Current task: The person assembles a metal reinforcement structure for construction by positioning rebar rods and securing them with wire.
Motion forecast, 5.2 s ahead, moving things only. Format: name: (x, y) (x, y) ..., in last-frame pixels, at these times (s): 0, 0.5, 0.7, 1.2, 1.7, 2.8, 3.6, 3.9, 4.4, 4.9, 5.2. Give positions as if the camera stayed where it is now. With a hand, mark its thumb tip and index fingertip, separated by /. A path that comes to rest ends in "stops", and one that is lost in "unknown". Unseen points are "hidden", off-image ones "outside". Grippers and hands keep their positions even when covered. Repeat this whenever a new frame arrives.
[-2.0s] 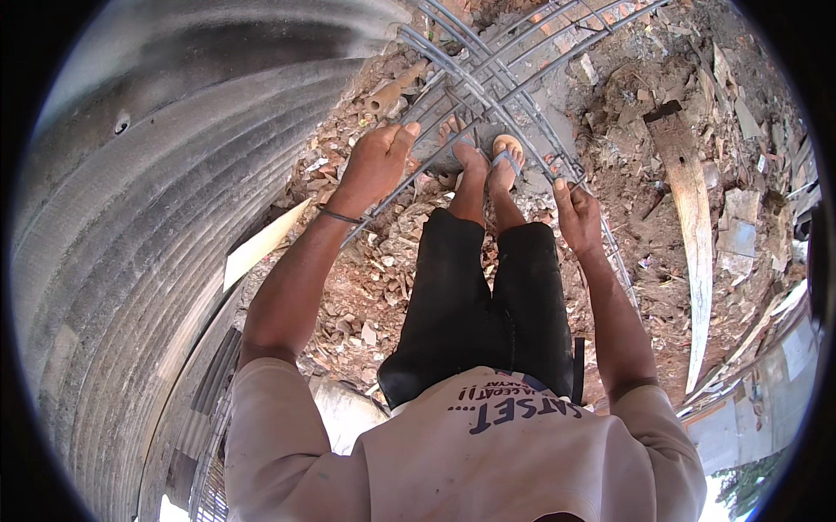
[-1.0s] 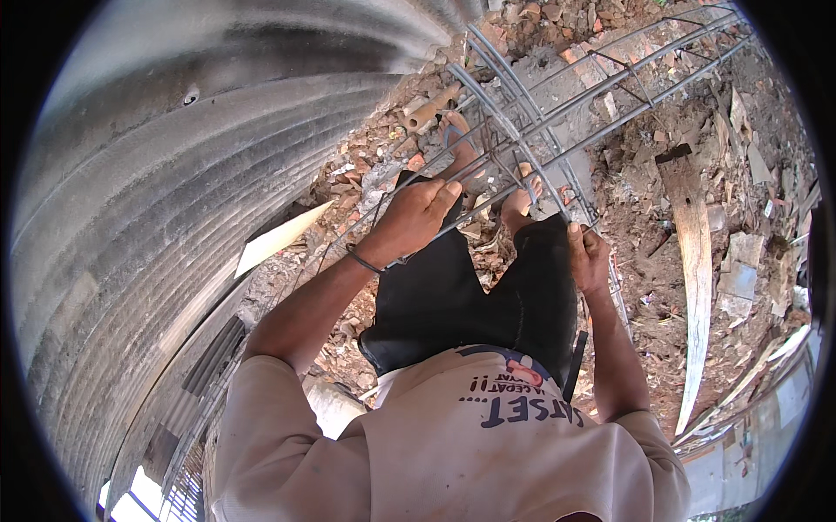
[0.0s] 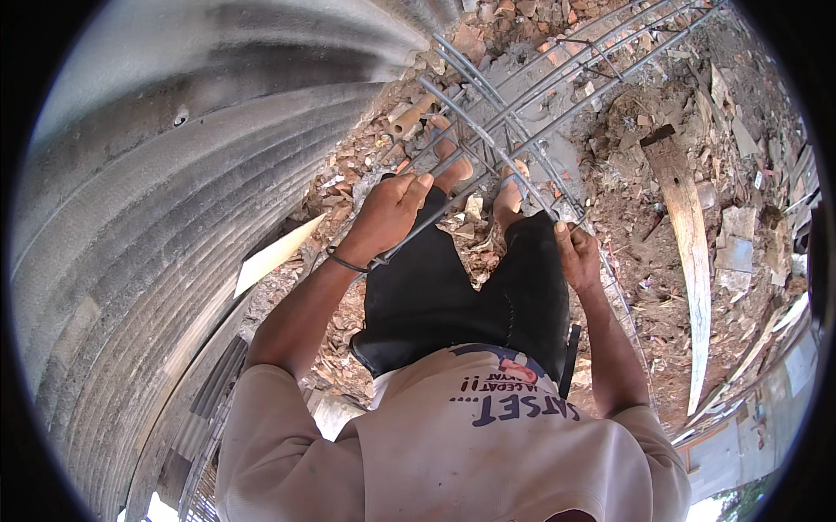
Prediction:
long steel rebar cage: (522, 111) (520, 121) (525, 122) (523, 117) (540, 112) (538, 119) (537, 128) (535, 131) (524, 118) (526, 118) (532, 117)
long steel rebar cage: (564, 206) (567, 206) (561, 205) (563, 215) (569, 218) (582, 209) (574, 215) (568, 216) (569, 206) (566, 208) (577, 211)
left hand: (427, 176)/(413, 205) (439, 189)/(422, 215) (447, 197)/(431, 220) (451, 203)/(439, 191) (447, 126)/(443, 122) (458, 130)/(475, 143) (465, 138)/(477, 137) (462, 131)/(477, 136) (449, 129)/(462, 133) (453, 124)/(462, 132) (460, 133)/(471, 130)

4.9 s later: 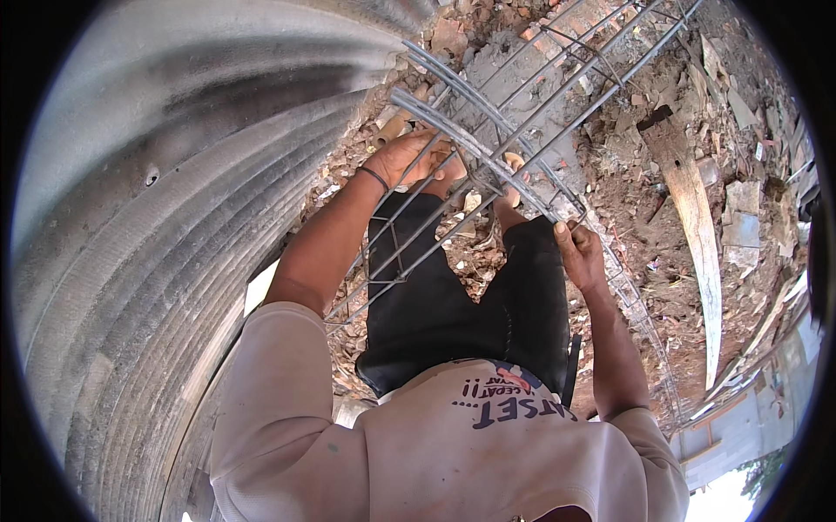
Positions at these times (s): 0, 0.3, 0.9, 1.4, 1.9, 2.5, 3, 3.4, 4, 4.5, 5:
long steel rebar cage: (516, 117) (522, 116) (505, 117) (502, 120) (506, 115) (510, 109) (508, 101) (509, 103) (496, 98) (501, 101) (500, 104)
right hand: (559, 224)/(567, 245) (566, 225)/(572, 245) (550, 228)/(554, 243) (548, 228)/(555, 247) (556, 210)/(557, 216) (549, 206)/(553, 205) (547, 201)/(547, 224) (544, 203)/(548, 214) (553, 213)/(554, 190) (546, 220)/(553, 197) (549, 217)/(562, 199)

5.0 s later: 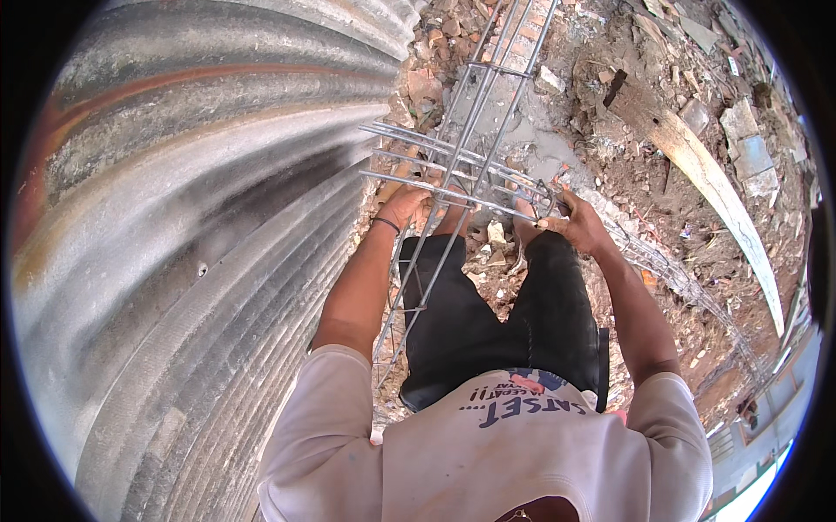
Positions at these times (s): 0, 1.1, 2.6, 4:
left hand: (435, 187)/(442, 185) (413, 210)/(422, 199) (442, 194)/(450, 202) (436, 190)/(445, 198)

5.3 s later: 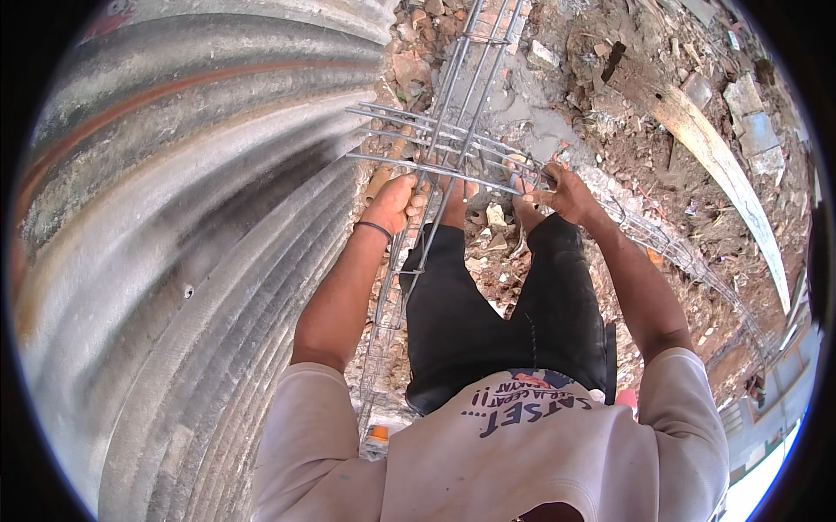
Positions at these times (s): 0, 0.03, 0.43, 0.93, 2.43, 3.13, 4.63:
long steel rebar cage: (542, 180) (541, 180) (540, 180) (537, 183) (526, 165) (520, 156) (514, 153)
left hand: (417, 179)/(428, 189) (416, 178)/(426, 189) (438, 195)/(425, 187) (435, 199)/(417, 191) (438, 192)/(407, 166) (434, 182)/(411, 160) (377, 120)/(372, 110)
right hand: (532, 197)/(545, 181) (532, 197)/(545, 180) (529, 197)/(540, 175) (544, 174)/(535, 174) (527, 183)/(538, 172) (523, 183)/(537, 153) (524, 173)/(530, 146)

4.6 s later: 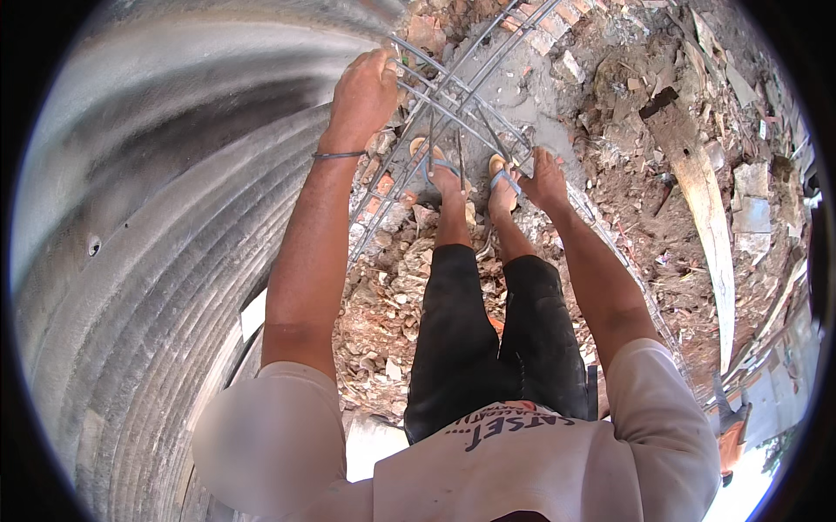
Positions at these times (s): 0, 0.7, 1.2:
long steel rebar cage: (525, 154) (521, 146) (549, 165)
left hand: (386, 67)/(383, 54) (386, 71)/(381, 52) (378, 277)/(370, 272)
right hand: (520, 177)/(535, 151) (523, 171)/(534, 143) (533, 161)/(545, 127)

